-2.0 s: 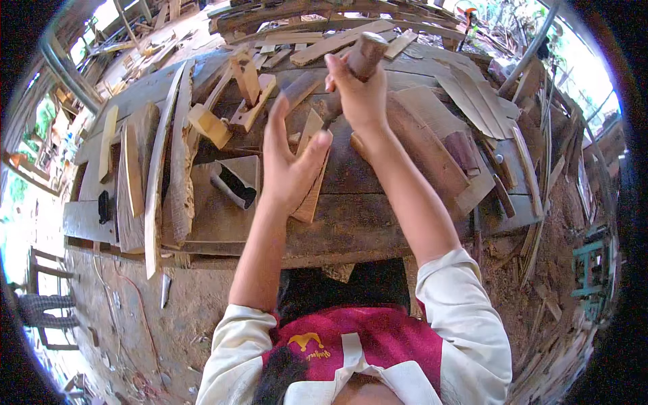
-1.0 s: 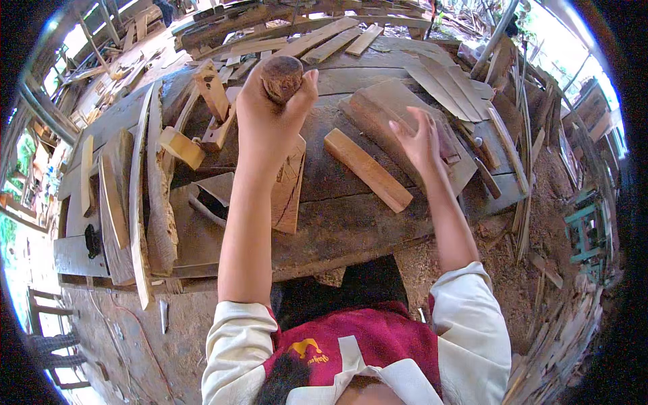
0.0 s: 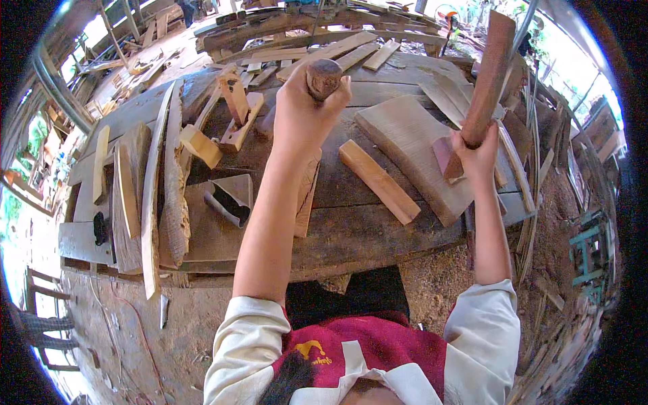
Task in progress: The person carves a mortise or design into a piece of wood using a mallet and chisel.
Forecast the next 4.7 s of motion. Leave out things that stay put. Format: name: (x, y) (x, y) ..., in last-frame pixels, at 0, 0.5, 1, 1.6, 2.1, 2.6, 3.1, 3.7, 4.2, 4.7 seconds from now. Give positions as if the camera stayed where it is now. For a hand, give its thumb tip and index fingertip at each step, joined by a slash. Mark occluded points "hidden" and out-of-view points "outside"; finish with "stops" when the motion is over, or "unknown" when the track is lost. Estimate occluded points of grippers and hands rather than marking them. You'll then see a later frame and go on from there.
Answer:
wooden-handled chisel: (322, 81) (344, 78) (339, 79) (332, 78) (345, 76) (348, 77) (330, 88) (355, 119) (362, 136) (415, 183)
long dark reddish wooden club: (484, 91) (403, 81) (445, 35) (416, 47) (441, 80) (416, 146) (422, 151) stops
pointed wooden workpiece with mortise: (308, 192) (308, 192) (308, 192) (308, 192) (308, 192) (308, 192) (308, 192) (300, 174) (303, 172) (302, 180)
left hand: (346, 82)/(333, 86) (362, 84)/(350, 80) (356, 89)/(346, 81) (351, 86)/(342, 80) (358, 83)/(349, 82) (365, 88)/(355, 80) (337, 111)/(326, 97) (311, 205)/(280, 172) (316, 205)/(282, 168) (258, 308)/(309, 260)
right hand: (451, 135)/(471, 119) (444, 151)/(450, 103) (443, 128)/(458, 84) (454, 132)/(457, 85) (437, 131)/(448, 97) (409, 153)/(425, 125) (314, 75)/(318, 69) (387, 73)/(378, 85) (402, 102)/(394, 112) (467, 172)/(455, 176)

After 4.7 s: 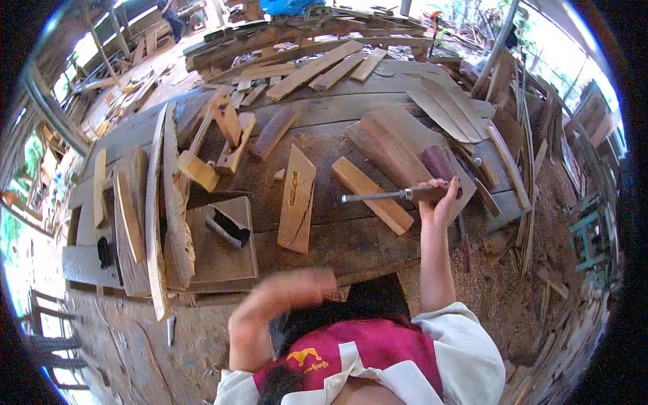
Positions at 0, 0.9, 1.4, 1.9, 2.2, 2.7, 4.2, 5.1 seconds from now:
wooden-handled chisel: (407, 193) (444, 222) (454, 238) (441, 201) (382, 165) (359, 149) (347, 139) (323, 111)
pointed wooden workpiece with mortise: (297, 198) (297, 198) (300, 197) (299, 197) (304, 196) (306, 195) (306, 194) (308, 216)
left hand: (265, 325)/(308, 280) (293, 191)/(307, 186) (314, 206)/(294, 177) (316, 222)/(282, 194) (317, 223)/(285, 193) (318, 223)/(287, 192) (321, 223)/(288, 193) (341, 123)/(318, 100)
right hand: (457, 178)/(446, 183) (491, 219)/(481, 224) (499, 233)/(492, 238) (499, 185)/(487, 188) (436, 135)/(426, 142) (393, 114)/(386, 121) (358, 95)/(360, 104) (318, 136)/(326, 111)

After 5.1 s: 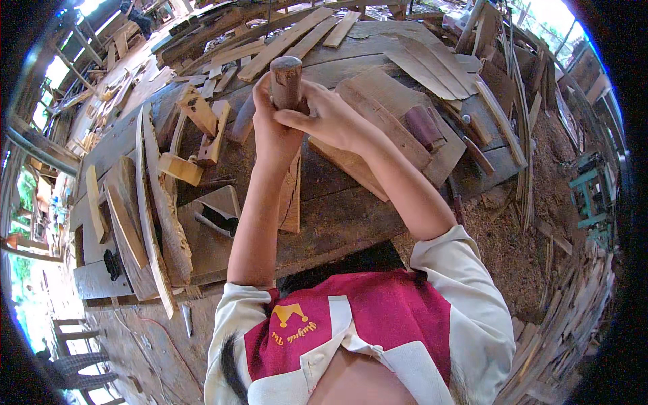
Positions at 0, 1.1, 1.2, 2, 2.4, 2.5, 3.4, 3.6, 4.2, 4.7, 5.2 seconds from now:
wooden-handled chisel: (287, 89) (291, 94) (294, 89) (300, 88) (299, 89) (297, 88) (296, 88) (297, 89) (291, 87) (325, 106) (336, 117)
light rectangular wooden mallet block: (349, 167) (361, 69) (393, 28) (452, 13) (370, 41) (369, 52) (394, 57) (363, 127) (349, 154) stops
pointed wooden workpiece with mortise: (291, 187) (291, 187) (291, 187) (291, 187) (291, 187) (291, 187) (291, 187) (291, 187) (291, 187) (291, 187) (277, 175)
left hand: (307, 99)/(279, 79) (305, 99)/(289, 98) (307, 99)/(289, 96) (311, 96)/(293, 93) (310, 101)/(293, 93) (310, 99)/(293, 95) (308, 100)/(291, 92) (308, 101)/(291, 93) (305, 99)/(290, 94) (300, 161)/(277, 147) (307, 190)/(259, 167)
right hand: (283, 117)/(291, 88) (428, 97)/(429, 64) (448, 71)/(447, 44) (448, 67)/(435, 50) (428, 87)/(424, 58) (431, 87)/(430, 54) (406, 97)/(413, 90) (375, 149)/(390, 144) (354, 151)/(368, 129) (325, 82)/(323, 72) (345, 82)/(344, 88)

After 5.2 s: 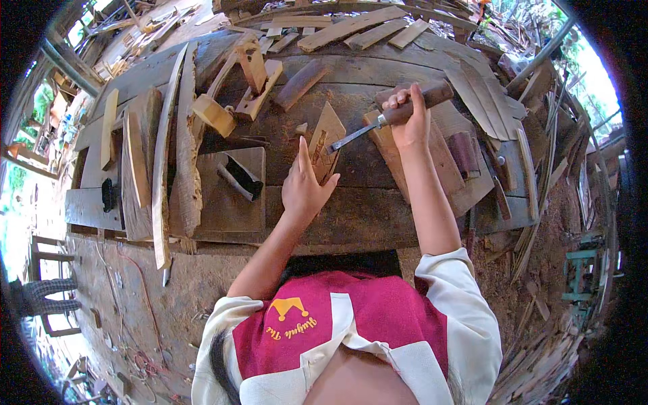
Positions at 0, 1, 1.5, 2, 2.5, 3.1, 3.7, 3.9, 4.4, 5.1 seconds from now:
wooden-handled chisel: (393, 115) (397, 132) (391, 123) (379, 91) (384, 72) (342, 59) (376, 79) (390, 75) (400, 80) (393, 78)
light rectangular wooden mallet block: (388, 154) (388, 154) (388, 154) (388, 154) (388, 154) (389, 150) (439, 99) (564, 94) (469, 87) (470, 107)
pointed wooden workpiece with mortise: (324, 152) (320, 152) (322, 152) (331, 191) stops
left hand: (338, 177)/(298, 139) (337, 177)/(301, 140) (338, 177)/(303, 140) (345, 135)/(307, 101) (407, 84)/(383, 66) (371, 57)/(353, 52) (396, 82)/(378, 66) (404, 87)/(391, 68) stops
right hand: (413, 86)/(409, 92) (426, 104)/(425, 113) (409, 91)/(412, 97) (352, 83)/(359, 90) (358, 105)/(363, 84) (389, 180)/(413, 165) (488, 144)/(491, 118) (533, 128)/(536, 103) (493, 148)/(491, 124) (461, 141)/(467, 133)

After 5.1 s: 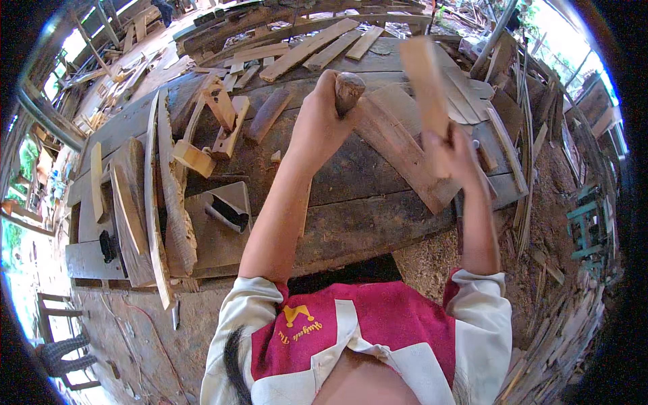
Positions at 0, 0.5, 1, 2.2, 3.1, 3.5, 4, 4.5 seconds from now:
wooden-handled chisel: (347, 93) (346, 94) (354, 95) (355, 128) (366, 149) stops
light rectangular wooden mallet block: (429, 101) (374, 169) (375, 176) stops
pointed wooden workpiece with mortise: (304, 211) (304, 211) (304, 211) (301, 173) stops
left hand: (362, 102)/(346, 88) (361, 102)/(348, 90) (368, 104)/(354, 91) (317, 193)/(279, 167) stops
right hand: (427, 136)/(433, 127) (380, 190)/(396, 184) (379, 180)/(397, 163) (371, 95)/(367, 82) (403, 116)/(398, 125) (405, 116)/(401, 125) (404, 116)/(402, 127) (399, 116)/(401, 127)

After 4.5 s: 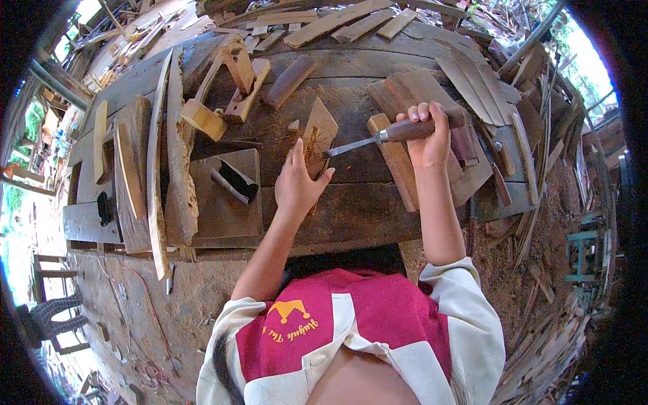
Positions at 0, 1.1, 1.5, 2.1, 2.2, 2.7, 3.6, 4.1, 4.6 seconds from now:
wooden-handled chisel: (395, 133) (389, 111) (383, 95) (368, 90) (370, 90) (376, 92) (393, 107) (378, 98) (274, 82)
light rectangular wooden mallet block: (396, 164) (396, 164) (396, 164) (398, 160) (396, 158) (419, 132) (472, 134) (427, 152) (384, 142)
pointed wooden workpiece with mortise: (317, 149) (324, 144) (324, 135) stops
left hand: (331, 171)/(296, 138) (339, 158)/(310, 124) (372, 130)/(370, 91) (380, 104)/(360, 100) (380, 104)/(362, 101) (388, 107)/(367, 99) (397, 122)/(378, 111) (387, 113)/(364, 106) (270, 80)/(274, 68)
right hand: (433, 103)/(433, 115) (381, 84)/(389, 91) (357, 85)/(363, 80) (384, 151)/(405, 129) (390, 170)/(413, 151) (427, 172)/(439, 164) (490, 187)/(497, 171) (437, 181)/(450, 172) (388, 168)/(405, 160)

